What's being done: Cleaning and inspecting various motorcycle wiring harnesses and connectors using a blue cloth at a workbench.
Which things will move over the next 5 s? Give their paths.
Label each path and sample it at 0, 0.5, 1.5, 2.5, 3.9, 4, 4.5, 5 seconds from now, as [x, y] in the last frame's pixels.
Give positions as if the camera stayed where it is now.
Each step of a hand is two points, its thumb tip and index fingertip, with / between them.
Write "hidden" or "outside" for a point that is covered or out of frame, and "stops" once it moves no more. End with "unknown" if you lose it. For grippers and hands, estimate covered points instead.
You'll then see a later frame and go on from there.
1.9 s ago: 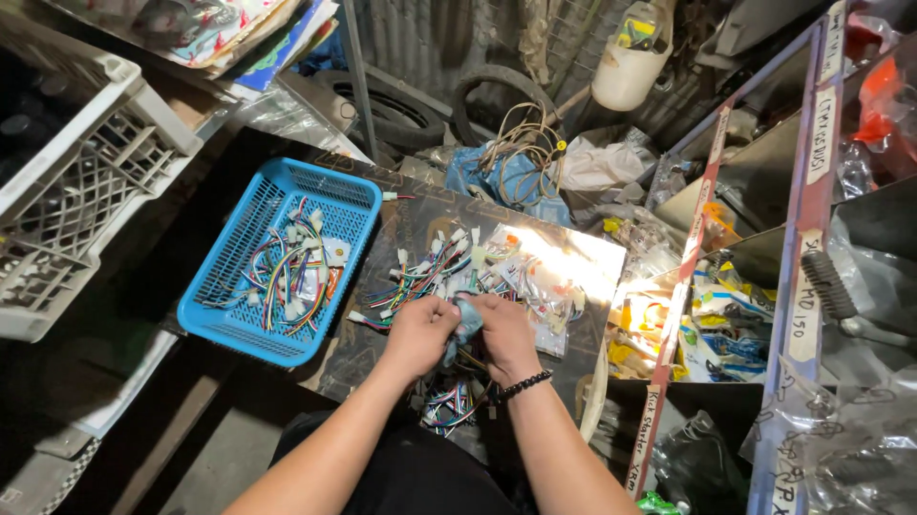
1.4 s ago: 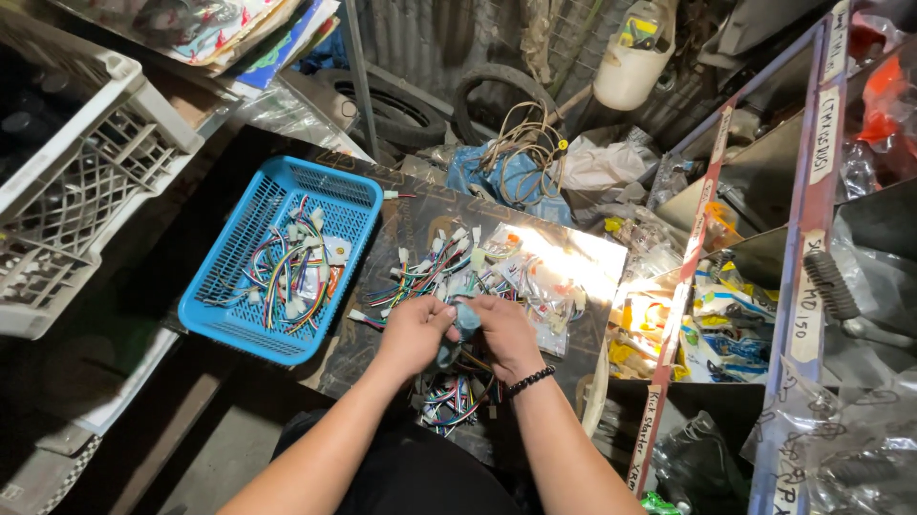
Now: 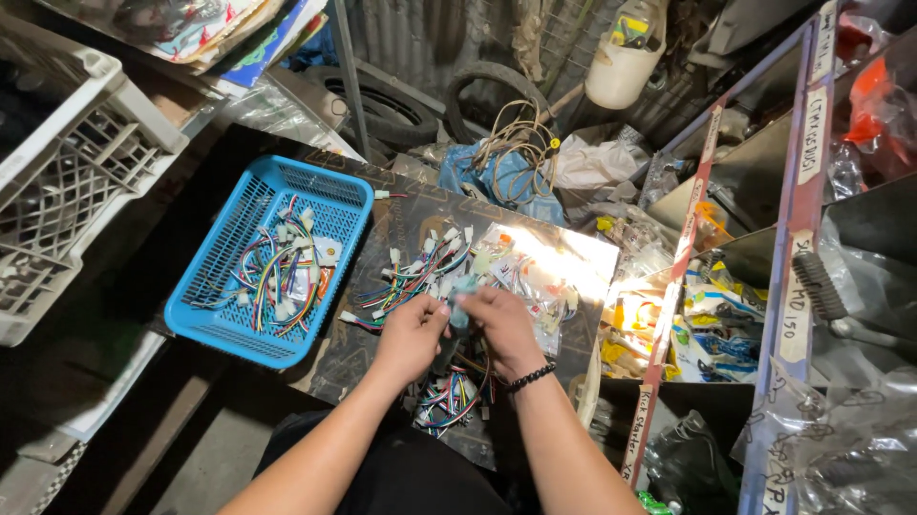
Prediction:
light blue cloth: [461, 303] [465, 306] [475, 298] [474, 299] [474, 341] [483, 322] [468, 279] [468, 288]
wiring harness with white connectors: [447, 318] [453, 338] [461, 301] [450, 293] [427, 274] [424, 269] [452, 301] [458, 302]
left hand: [443, 313]/[449, 326] [444, 311]/[453, 326] [454, 313]/[459, 319] [461, 311]/[456, 307] [432, 280]/[424, 274] [428, 273]/[420, 265] [461, 304]/[459, 300] [466, 312]/[461, 306]
right hand: [460, 295]/[467, 307] [462, 291]/[459, 298] [498, 270]/[484, 286] [494, 270]/[480, 278] [478, 310]/[466, 291] [483, 304]/[471, 284] [488, 277]/[484, 295] [497, 269]/[482, 288]

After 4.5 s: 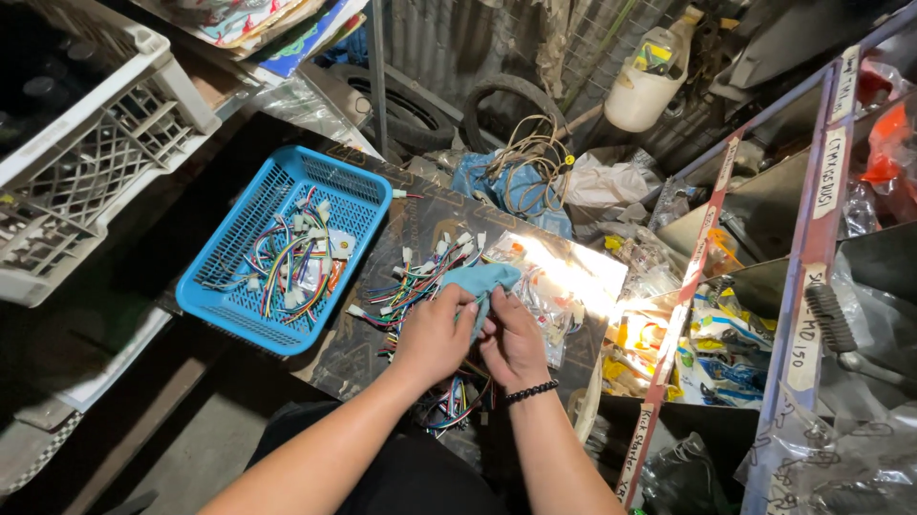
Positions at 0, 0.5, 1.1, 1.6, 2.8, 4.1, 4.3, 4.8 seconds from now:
light blue cloth: [481, 286] [481, 295] [489, 317] stops
wiring harness with white connectors: [463, 306] [468, 308] [475, 310] [486, 306] [476, 314] hidden hidden hidden
left hand: [472, 310]/[469, 306] [476, 319]/[470, 312] [475, 317]/[471, 317] [472, 316]/[469, 317] [474, 322]/[472, 322] [473, 320]/[474, 324] stops
right hand: [502, 286]/[496, 303] [511, 279]/[494, 296] [508, 291]/[489, 287] [520, 294]/[507, 279] [509, 291]/[491, 296] [500, 295]/[490, 303] [506, 300]/[495, 302] [511, 293]/[497, 303]

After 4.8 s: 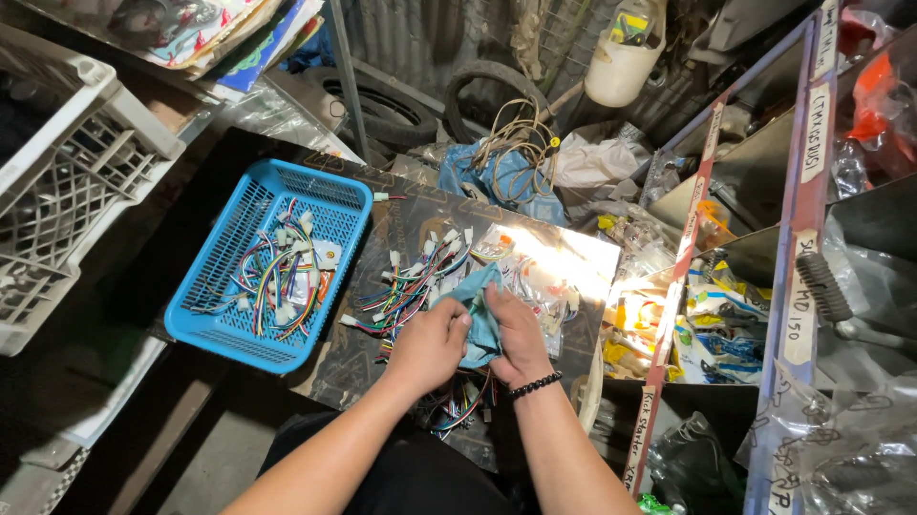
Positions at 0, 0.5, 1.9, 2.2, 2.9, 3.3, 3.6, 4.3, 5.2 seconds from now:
wiring harness with white connectors: hidden hidden [464, 312] [466, 311] [453, 311] [452, 312] [451, 310] [447, 298] [458, 300]
left hand: [464, 321]/[465, 327] [465, 321]/[464, 325] [466, 323]/[463, 329] [466, 325]/[463, 322] [460, 319]/[458, 316] [458, 315]/[454, 318] [456, 315]/[450, 318] [452, 302]/[453, 309] [459, 301]/[468, 317]
right hand: [498, 286]/[485, 297] [494, 277]/[482, 294] [492, 300]/[497, 304] [494, 302]/[502, 304] [482, 304]/[490, 305] [478, 305]/[481, 305] [473, 308]/[477, 305] [505, 292]/[500, 289] [478, 286]/[470, 298]

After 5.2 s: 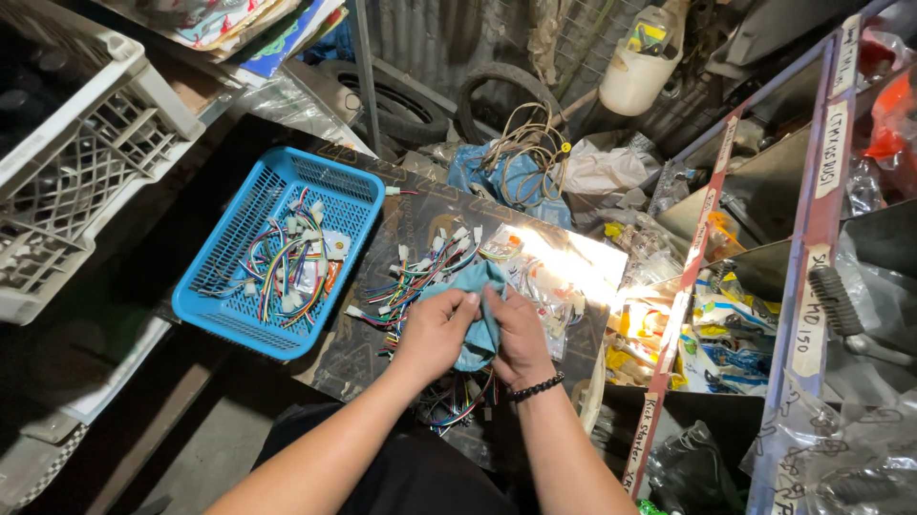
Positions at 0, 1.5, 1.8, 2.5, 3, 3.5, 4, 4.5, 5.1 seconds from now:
wiring harness with white connectors: [471, 299] [470, 302] [471, 303] [459, 302] [463, 304] [459, 309] [454, 303] [456, 306] [459, 311]
left hand: [473, 300]/[480, 316] [463, 304]/[469, 317] [473, 312]/[472, 320] [464, 308]/[460, 303] [466, 308]/[465, 314] [463, 311]/[467, 307] [458, 306]/[460, 307] [462, 309]/[462, 309] [468, 311]/[466, 311]
right hand: [492, 287]/[483, 297] [480, 288]/[475, 288] [485, 283]/[478, 286] [488, 289]/[479, 292] [483, 288]/[475, 288] [475, 295]/[480, 295] [475, 298]/[471, 291] [476, 309]/[472, 297] [481, 305]/[479, 290]

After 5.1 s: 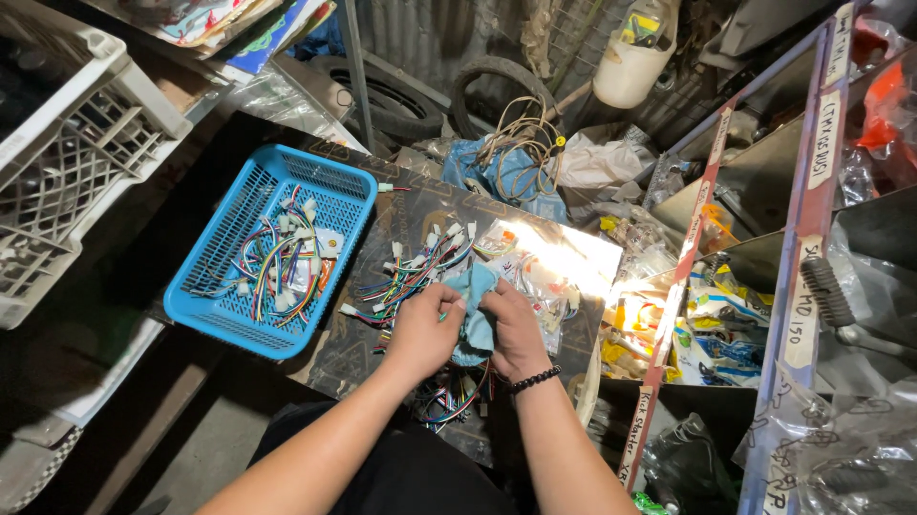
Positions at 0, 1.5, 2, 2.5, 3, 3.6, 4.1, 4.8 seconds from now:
wiring harness with white connectors: [451, 308] [452, 311] [454, 305] [459, 293] stops
right hand: [473, 301]/[471, 286] [483, 294]/[482, 291] [477, 292]/[479, 298] [465, 292]/[469, 296] [498, 278]/[483, 292] [493, 285]/[478, 287] [476, 288]/[474, 295] [482, 283]/[476, 297]

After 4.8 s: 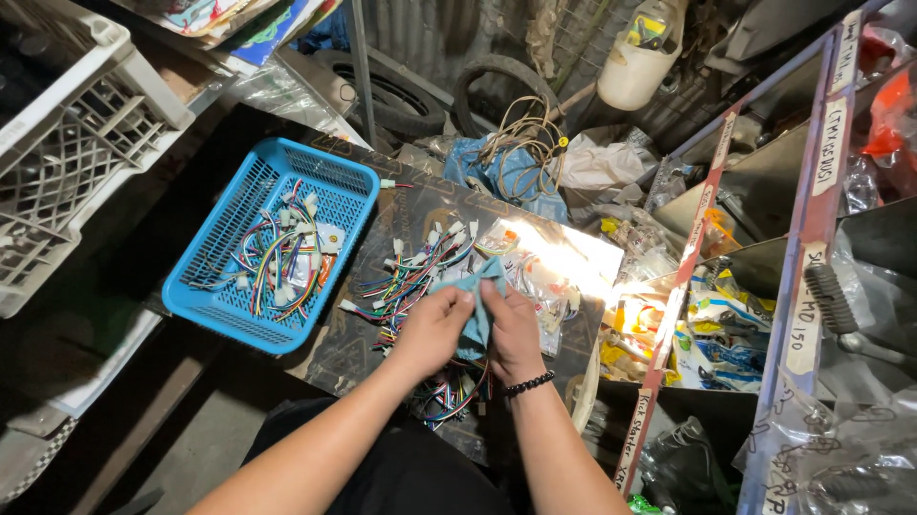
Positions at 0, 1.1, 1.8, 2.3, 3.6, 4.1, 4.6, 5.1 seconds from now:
right hand: [487, 281]/[480, 296] [492, 278]/[486, 290] [480, 276]/[475, 289] [472, 283]/[469, 291] [480, 300]/[477, 297] [490, 298]/[486, 297] [476, 300]/[474, 294] [489, 298]/[487, 299]

